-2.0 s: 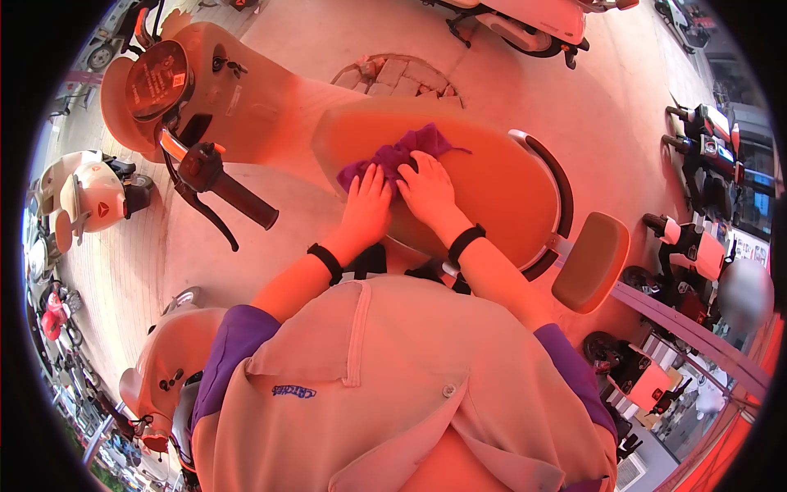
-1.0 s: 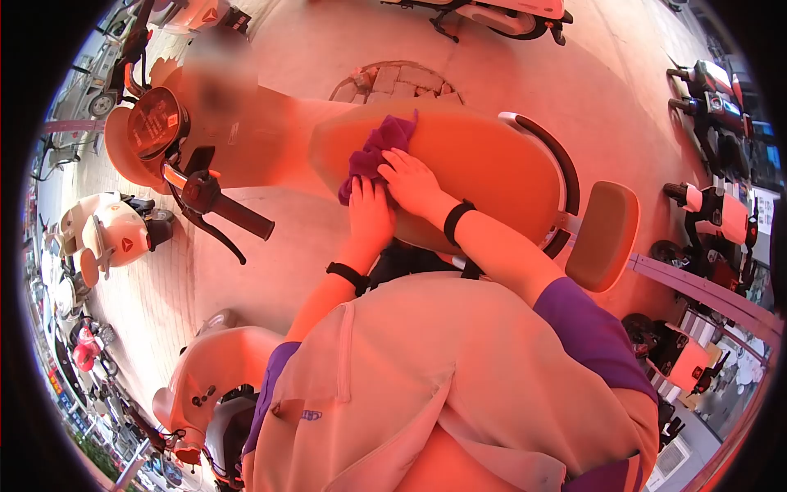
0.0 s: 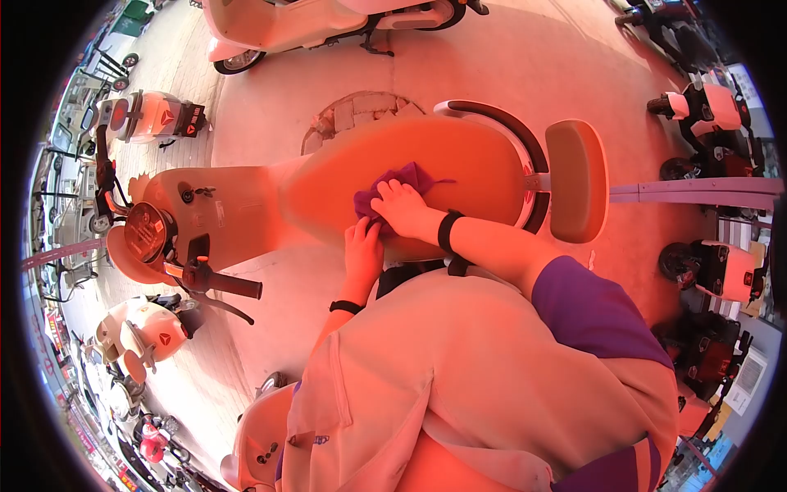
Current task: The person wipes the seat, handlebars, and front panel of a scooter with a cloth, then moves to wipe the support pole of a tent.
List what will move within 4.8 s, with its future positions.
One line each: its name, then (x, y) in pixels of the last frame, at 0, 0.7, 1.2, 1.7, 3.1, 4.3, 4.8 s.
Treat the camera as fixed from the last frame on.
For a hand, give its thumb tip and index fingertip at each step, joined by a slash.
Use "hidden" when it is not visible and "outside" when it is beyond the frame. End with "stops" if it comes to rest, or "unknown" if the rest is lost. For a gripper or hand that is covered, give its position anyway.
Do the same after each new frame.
purple cloth: (389, 194) (458, 214) (291, 287) (237, 332) (127, 272) (150, 247) (168, 240)
left hand: (375, 238)/(379, 223) (433, 240)/(445, 230) (310, 313)/(303, 303) (256, 361)/(248, 355) (138, 287)/(132, 283) (158, 262)/(151, 242) (178, 251)/(177, 239)
right hand: (389, 213)/(382, 206) (467, 236)/(462, 217) (303, 274)/(281, 265) (250, 331)/(232, 326) (137, 291)/(130, 286) (155, 274)/(150, 259) (166, 261)/(163, 248)

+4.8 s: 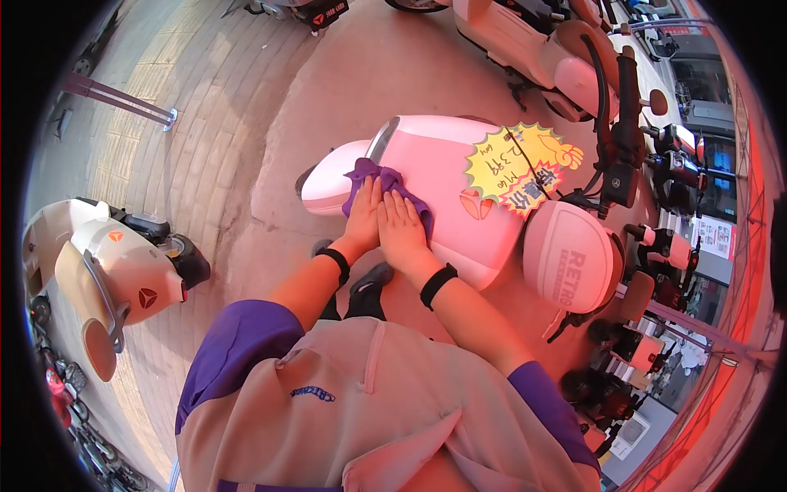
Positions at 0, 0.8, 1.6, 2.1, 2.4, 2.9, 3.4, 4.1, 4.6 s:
purple cloth: (386, 188) (384, 183) (424, 245) (506, 276) (519, 285) (498, 307) (496, 292) (480, 289) (466, 276)
left hand: (388, 212)/(384, 190) (385, 203)/(374, 175) (417, 273)/(423, 242) (489, 305)/(513, 297) (495, 292)/(516, 275) (495, 318)/(508, 313) (488, 306)/(505, 298) (457, 307)/(477, 301) (437, 279)/(456, 285)
right hand: (386, 225)/(384, 200) (383, 223)/(382, 196) (422, 290)/(424, 277) (494, 303)/(505, 293) (504, 308)/(516, 298) (501, 306)/(508, 300) (492, 295)/(507, 287) (481, 304)/(493, 296) (473, 299)/(491, 297)

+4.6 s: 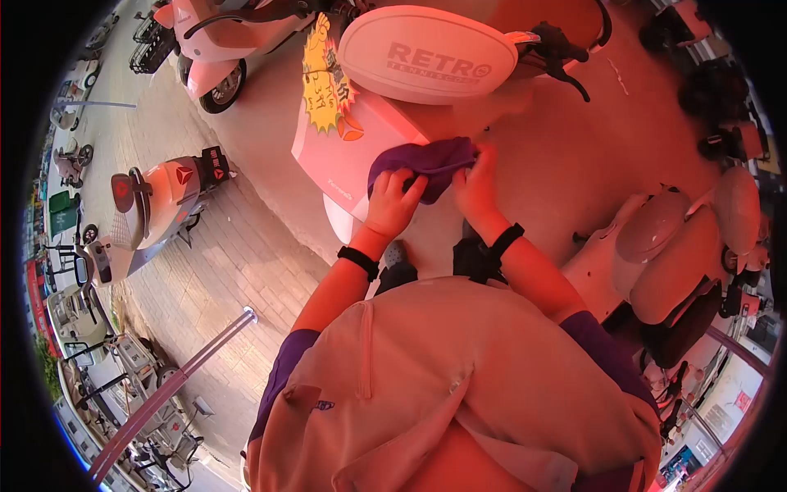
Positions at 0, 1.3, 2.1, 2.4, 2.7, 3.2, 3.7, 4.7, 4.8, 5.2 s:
purple cloth: (423, 164) (469, 110) (444, 72) (428, 67) (440, 50) (554, 40) (602, 54) (614, 63) (633, 76) (682, 77)
left hand: (412, 193)/(424, 179) (432, 119)/(424, 100) (422, 92)/(406, 69) (410, 95)/(397, 72) (415, 73)/(400, 44) (545, 55)/(544, 36) (608, 72)/(614, 63) (624, 86)/(626, 77) (632, 85)/(634, 75) (674, 101)/(674, 94)
right hand: (459, 164)/(463, 146) (513, 129)/(515, 108) (489, 77)/(484, 56) (462, 53)/(451, 36) (498, 60)/(489, 43) (579, 44)/(576, 31) (603, 46)/(600, 35) (623, 72)/(622, 62) (638, 74)/(638, 66) (697, 86)/(698, 79)

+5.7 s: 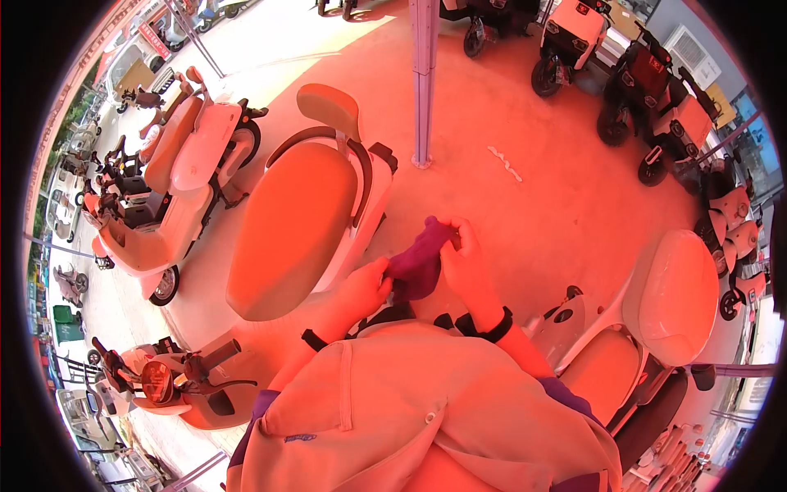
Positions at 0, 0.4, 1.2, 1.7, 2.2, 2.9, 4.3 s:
purple cloth: (418, 260) (465, 163) outside outside outside outside outside
left hand: (387, 279)/(387, 269) (443, 167)/(445, 164) outside outside outside (426, 0)/outside outside
right hand: (440, 237)/(439, 223) (484, 146)/(483, 139) outside outside outside outside outside

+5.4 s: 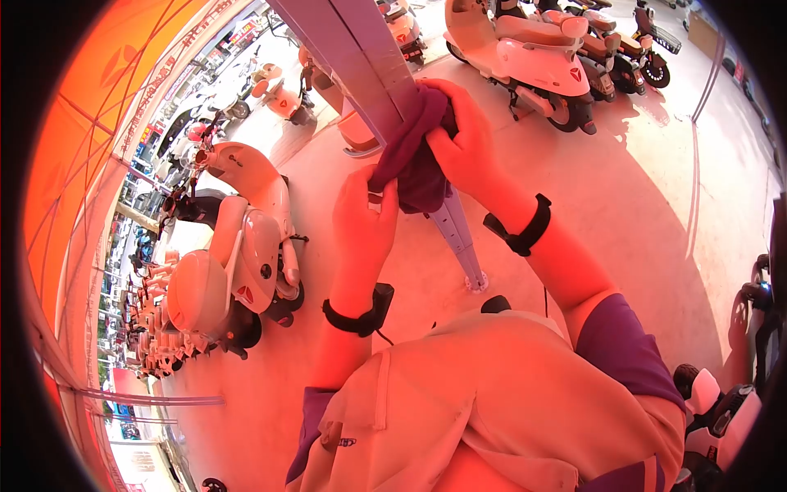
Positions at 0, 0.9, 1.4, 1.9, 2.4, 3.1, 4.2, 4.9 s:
purple cloth: (416, 150) (458, 234) (459, 223) (448, 206) (456, 145) (479, 162) (546, 49) (425, 120)
left hand: (393, 183)/(381, 169) (433, 238)/(428, 236) (446, 237)/(443, 240) (440, 220)/(430, 225) (478, 186)/(469, 181) (471, 171)/(460, 173) (601, 34)/(600, 22) (414, 136)/(392, 136)
right hand: (435, 126)/(427, 87) (476, 224)/(470, 213) (470, 208)/(451, 199) (461, 189)/(440, 183) (439, 105)/(422, 98) (456, 150)/(454, 162) (564, 31)/(568, 20) (430, 110)/(417, 94)

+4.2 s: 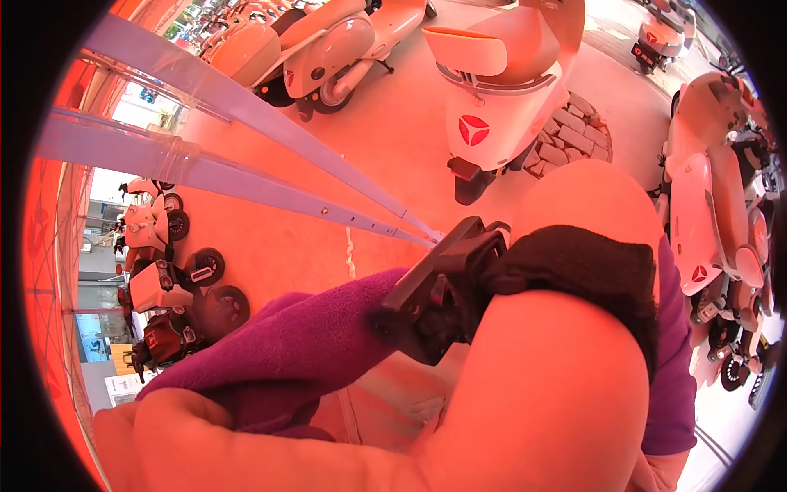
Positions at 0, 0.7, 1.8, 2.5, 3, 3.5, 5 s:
purple cloth: (283, 351) (233, 200) (139, 177) hidden (252, 118) (269, 134) (286, 192)
left hand: (235, 462)/(210, 468) (232, 197)/(211, 188) (140, 183)/(121, 167) unknown
right hand: (258, 405)/(221, 422) (236, 198)/(216, 184) (149, 176)/(101, 181) unknown

